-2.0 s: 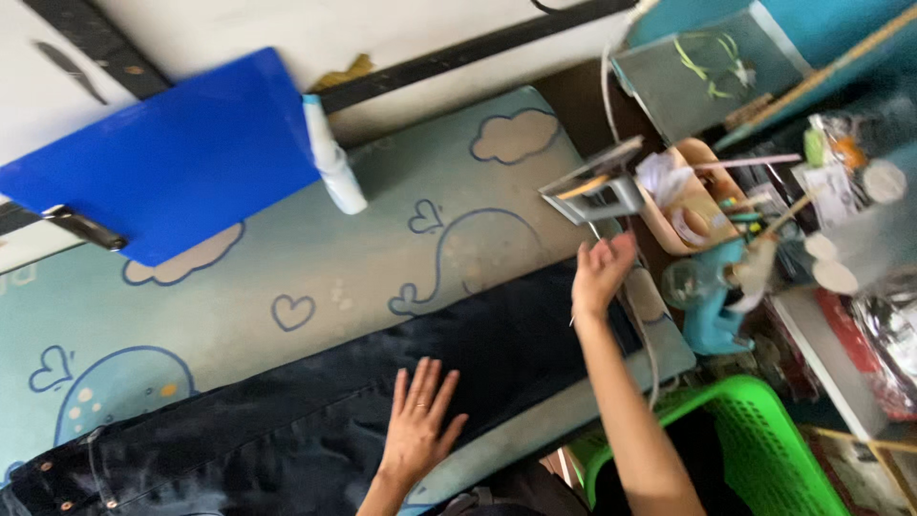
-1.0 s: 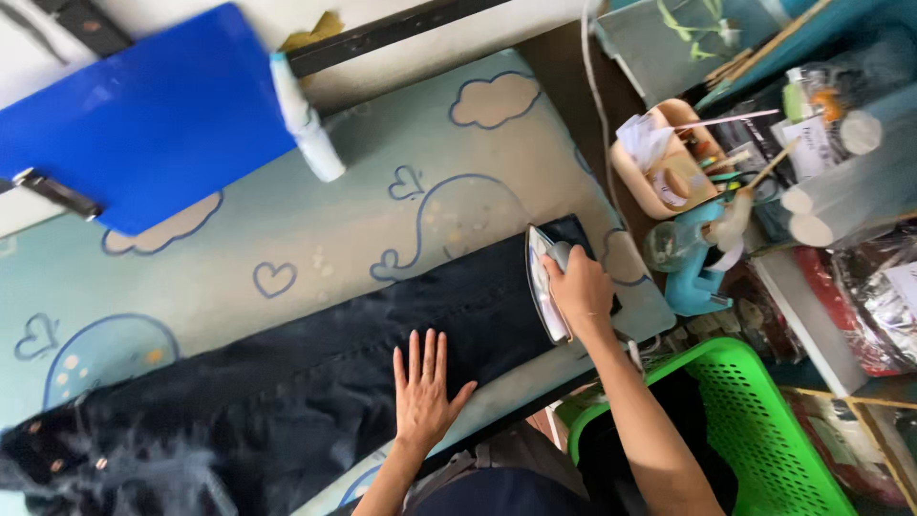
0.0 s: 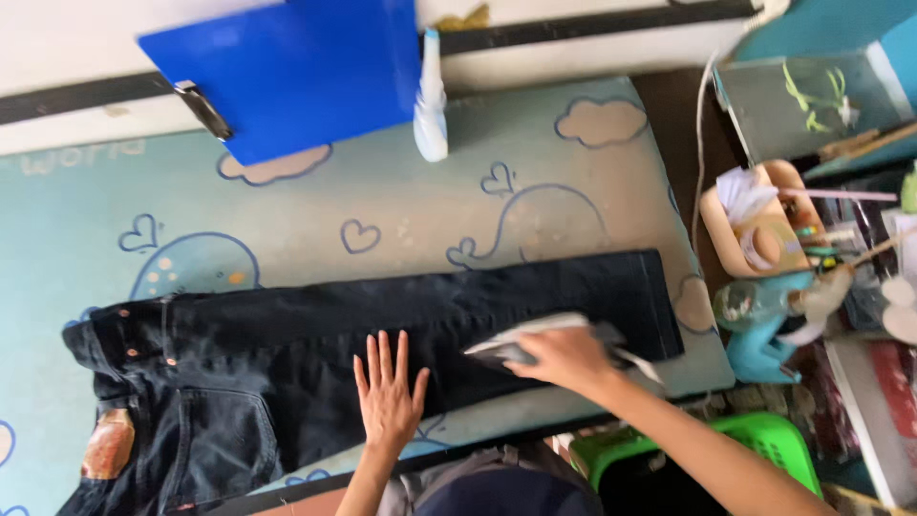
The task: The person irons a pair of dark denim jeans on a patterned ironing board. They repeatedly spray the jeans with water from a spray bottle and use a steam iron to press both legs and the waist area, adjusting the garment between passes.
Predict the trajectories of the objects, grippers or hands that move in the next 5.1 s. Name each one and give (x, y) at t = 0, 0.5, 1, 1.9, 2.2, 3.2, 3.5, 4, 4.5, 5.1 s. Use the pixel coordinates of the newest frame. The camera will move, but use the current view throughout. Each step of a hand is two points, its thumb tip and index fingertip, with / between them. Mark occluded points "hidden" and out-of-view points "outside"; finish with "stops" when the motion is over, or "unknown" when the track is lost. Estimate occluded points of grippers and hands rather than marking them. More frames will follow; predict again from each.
steam iron: (542, 341) (498, 327) (603, 315) (586, 316) (501, 329) (566, 314) (487, 339) (547, 328) (614, 305) (431, 308)
left hand: (426, 371)/(402, 334) (473, 373)/(457, 328) (454, 374)/(433, 329) (425, 382)/(387, 344) (468, 372)/(442, 327) (441, 388)/(401, 346) (376, 361)/(378, 337) (421, 369)/(419, 338) (491, 386)/(464, 338) (465, 421)/(442, 376)
right hand: (510, 363)/(527, 349) (479, 316)/(508, 318) (592, 295)/(626, 310) (578, 295)/(605, 314) (488, 321)/(515, 327) (552, 302)/(591, 308) (459, 368)/(478, 351) (528, 341)/(546, 325) (605, 288)/(632, 293) (404, 297)/(434, 299)

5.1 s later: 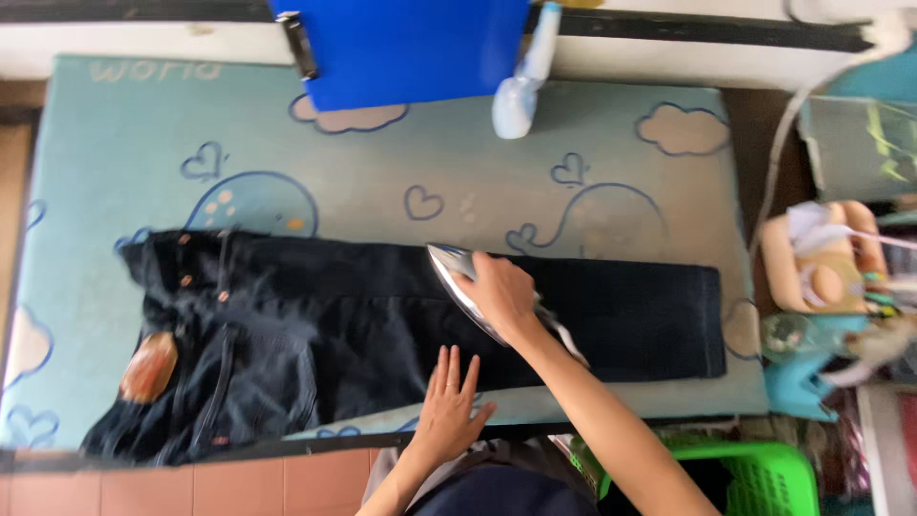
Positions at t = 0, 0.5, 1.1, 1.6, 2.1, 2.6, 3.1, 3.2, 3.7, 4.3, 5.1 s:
steam iron: (476, 288) (660, 312) (470, 347) (454, 352) (456, 298) (643, 314) (674, 305) (619, 312) (388, 277) (506, 296) (323, 287)
left hand: (494, 404)/(476, 356) (501, 375)/(505, 333) (373, 367)/(347, 338) (336, 377)/(332, 350) (438, 354)/(430, 317) (468, 377)/(450, 318) (470, 374)/(450, 318) (457, 371)/(437, 328) (386, 398)/(403, 363) (359, 306)/(349, 263) (248, 299)/(224, 259)
right hand: (455, 273)/(483, 279) (665, 287)/(688, 302) (450, 382)/(459, 356) (428, 382)/(451, 370) (445, 291)/(475, 297) (645, 291)/(665, 316) (668, 281)/(697, 299) (615, 300)/(648, 312) (358, 273)/(385, 263) (499, 271)/(530, 286) (298, 291)/(326, 267)

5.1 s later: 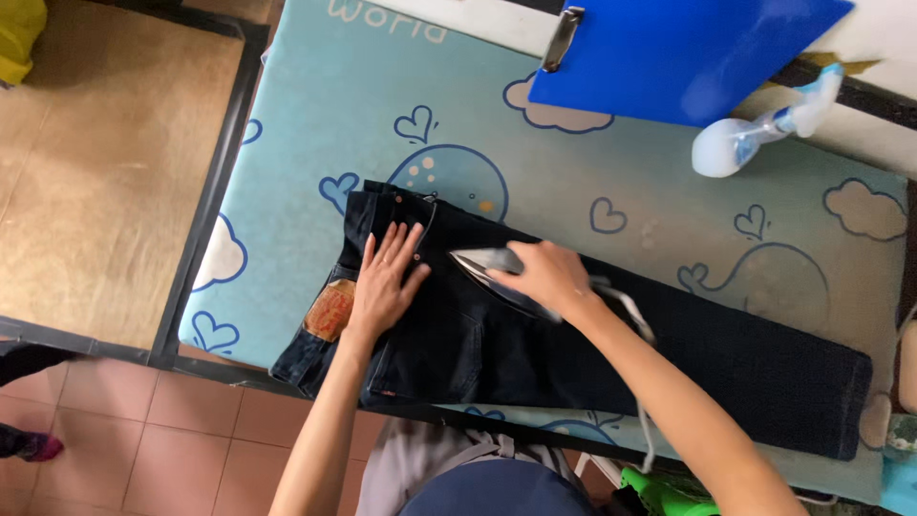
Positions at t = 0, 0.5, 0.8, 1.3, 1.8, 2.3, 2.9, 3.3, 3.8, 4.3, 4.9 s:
steam iron: (509, 278) (502, 275) (478, 331) (450, 375) (424, 367) (456, 314) (444, 248) (543, 334) (550, 370) (627, 340) (715, 372)
left hand: (430, 268)/(421, 224) (427, 277)/(430, 237) (347, 339)/(308, 332) (318, 340)/(296, 355) (309, 342)/(303, 355) (395, 357)/(357, 321) (445, 362)/(423, 287) (444, 369)/(420, 282) (442, 365)/(418, 281) (511, 337)/(503, 299) (574, 364)/(554, 323)
right hand: (490, 276)/(509, 258) (485, 269)/(518, 263) (449, 343)/(482, 341) (431, 396)/(459, 389) (396, 385)/(424, 371) (421, 321)/(453, 315) (429, 232)/(463, 233) (523, 345)/(540, 325) (529, 406)/(528, 377) (593, 364)/(607, 348) (678, 380)/(702, 376)

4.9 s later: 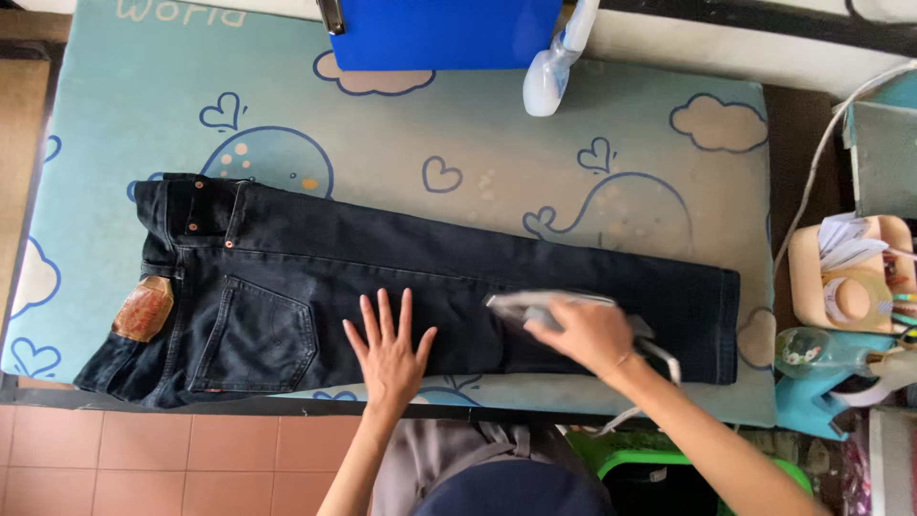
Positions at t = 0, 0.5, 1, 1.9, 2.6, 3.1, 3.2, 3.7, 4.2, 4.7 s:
steam iron: (556, 312) (554, 325) (564, 330) (680, 331) (747, 211) (763, 204) stops
dark denim jeans: (380, 294) (380, 294) (380, 294) (380, 294) (380, 294) (404, 302) (403, 303) (387, 279) (408, 309) (413, 300)
left hand: (436, 331)/(409, 292) (429, 354)/(388, 295) (416, 337)/(384, 294) (605, 390)/(629, 354) (625, 387)/(652, 368) (438, 256)/(447, 219) (416, 245)/(418, 233) (383, 284)/(402, 280) (392, 348)/(410, 329) (222, 341)/(207, 254)
right hand: (529, 328)/(557, 321) (530, 348)/(549, 332) (533, 341)/(563, 343) (694, 312)/(713, 338) (773, 226)/(786, 221) (659, 292)/(666, 264) (659, 285)/(664, 275) (677, 355)/(672, 341) (532, 363)/(538, 334) (324, 327)/(286, 267)

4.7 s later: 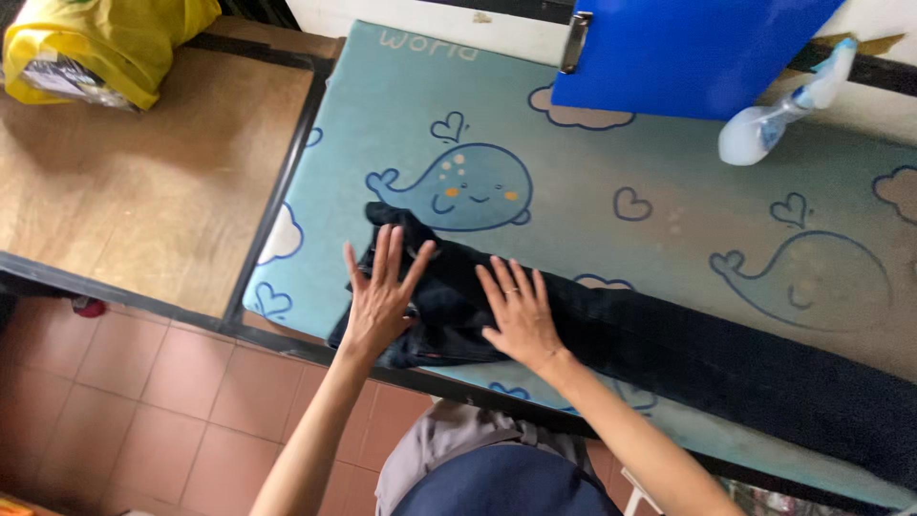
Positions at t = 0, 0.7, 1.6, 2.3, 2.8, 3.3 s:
dark denim jeans: (566, 322) (589, 302) (571, 357) (563, 329) (556, 324) (514, 307)
left hand: (405, 324)/(430, 244) (425, 204)/(440, 210) (415, 237)/(362, 220) (386, 217)/(376, 165) (485, 257)/(497, 241) (566, 396)/(586, 339)
right hand: (489, 330)/(479, 268) (532, 295)/(519, 239) (487, 281)/(499, 269) (495, 222)/(502, 237) (572, 221)/(574, 228) (741, 349)/(760, 332)

